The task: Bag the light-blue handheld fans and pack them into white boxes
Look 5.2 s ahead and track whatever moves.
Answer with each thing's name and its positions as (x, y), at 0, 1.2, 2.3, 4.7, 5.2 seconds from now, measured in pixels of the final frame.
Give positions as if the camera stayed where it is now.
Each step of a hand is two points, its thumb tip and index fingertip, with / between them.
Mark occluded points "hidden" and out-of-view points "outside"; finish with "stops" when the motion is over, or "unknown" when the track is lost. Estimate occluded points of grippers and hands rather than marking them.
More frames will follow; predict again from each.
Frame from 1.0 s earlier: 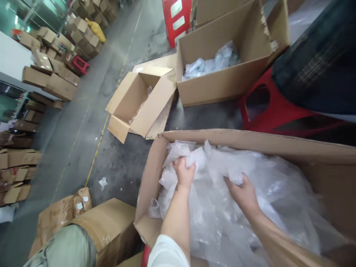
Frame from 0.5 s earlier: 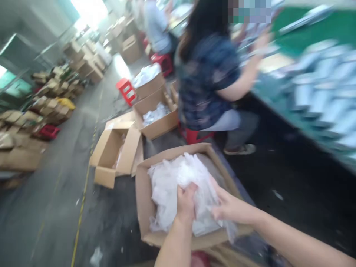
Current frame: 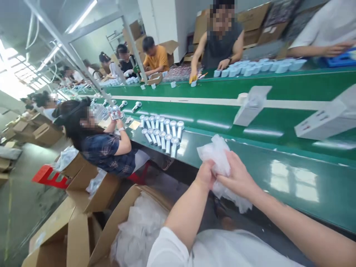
bunch of bubble-wrap bags: (221, 169) (242, 157) (247, 156) (243, 159) (243, 159)
light-blue handheld fan: hidden (201, 134) (309, 163) hidden hidden
bubble-wrap bag: hidden (273, 151) (290, 152) (348, 164) (330, 158)
left hand: (217, 160)/(220, 155) (203, 139)/(198, 145) (277, 152)/(279, 153) outside (205, 156)/(205, 151)
right hand: (217, 173)/(220, 150) (272, 146)/(270, 149) (306, 160)/(299, 163) unknown

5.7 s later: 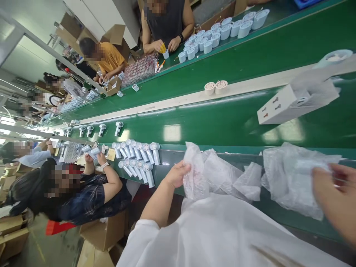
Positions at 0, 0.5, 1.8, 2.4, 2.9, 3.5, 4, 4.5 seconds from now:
light-blue handheld fan: hidden hidden hidden (252, 193) (247, 200) (250, 196) (261, 205) hidden
bubble-wrap bag: (195, 169) (201, 157) (218, 155) (228, 159) (228, 157) (222, 158) (218, 166) (229, 174)
left hand: (190, 167)/(193, 163) (176, 161)/(174, 160) (220, 175)/(227, 175) (231, 157)/(221, 158) (243, 165)/(239, 164) (220, 169)/(222, 169) (235, 187)/(244, 186) (247, 194)/(262, 195)
right hand: (296, 163)/(306, 160) (208, 138)/(216, 146) unknown

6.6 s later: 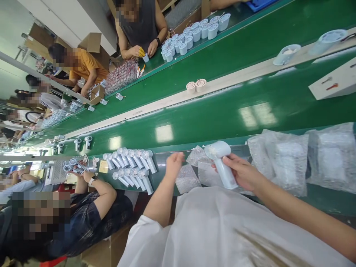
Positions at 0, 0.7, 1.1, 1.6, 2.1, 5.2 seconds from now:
light-blue handheld fan: (221, 163) (221, 189) (222, 177) (229, 189) (226, 190) outside
bubble-wrap bag: (187, 179) (186, 171) (199, 164) (208, 162) (207, 160) outside
left hand: (192, 160)/(190, 165) (187, 181)/(186, 182) (194, 165)/(195, 165) (209, 162)/(206, 161) (214, 173)/(212, 171) (207, 175)/(203, 177)
right hand: (217, 157)/(214, 156) (213, 187)/(205, 181) (211, 178)/(205, 170) (227, 194)/(218, 166) (229, 194)/(211, 176) (251, 153)/(242, 155)

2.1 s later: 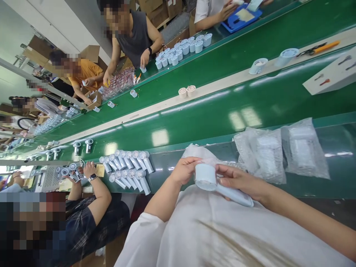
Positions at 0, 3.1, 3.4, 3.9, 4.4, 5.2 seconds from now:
light-blue handheld fan: (220, 185) (333, 149) stops
light-blue handheld fan: hidden (241, 153) (252, 177) (240, 164) (223, 178) (230, 175)
bubble-wrap bag: (200, 156) (334, 151) stops
bubble-wrap bag: hidden (214, 172) (210, 168) (193, 156) (190, 150) (216, 147)
left hand: (204, 163)/(204, 163) (201, 171)/(198, 174) (202, 173)/(196, 174) (183, 149)/(182, 146) (198, 164)/(200, 165) (208, 167)/(210, 163)
right hand: (219, 181)/(204, 169) (236, 146)/(229, 149) (244, 165)/(238, 170) (240, 158)/(234, 159) (220, 171)/(210, 164) (220, 166)/(221, 163)

